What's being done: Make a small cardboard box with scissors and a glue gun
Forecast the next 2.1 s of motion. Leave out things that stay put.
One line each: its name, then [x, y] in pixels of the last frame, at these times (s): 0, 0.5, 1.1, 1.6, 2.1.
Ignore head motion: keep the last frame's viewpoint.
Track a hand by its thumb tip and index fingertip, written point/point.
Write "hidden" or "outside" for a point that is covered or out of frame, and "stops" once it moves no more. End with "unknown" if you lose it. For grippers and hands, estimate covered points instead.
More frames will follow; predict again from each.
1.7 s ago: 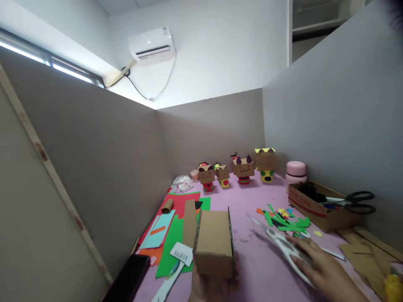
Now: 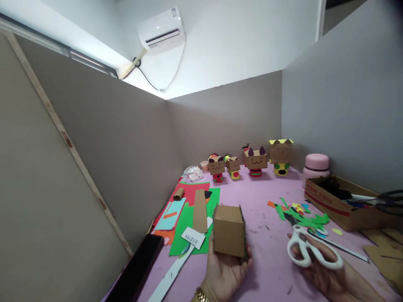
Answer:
small brown cardboard box: [229, 231] [235, 233] [225, 221] [231, 227] [233, 232]
white-handled scissors: [303, 240] [306, 240] [303, 237] [285, 248] [290, 247]
left hand: [217, 233]/[241, 234] [219, 233]/[244, 236] [223, 234]/[212, 220] [221, 236]/[232, 228] [211, 239]/[243, 239]
right hand: [300, 243]/[296, 236] [307, 247]/[303, 237] [295, 251]/[289, 231] [283, 270]/[277, 239] [285, 260]/[282, 234]

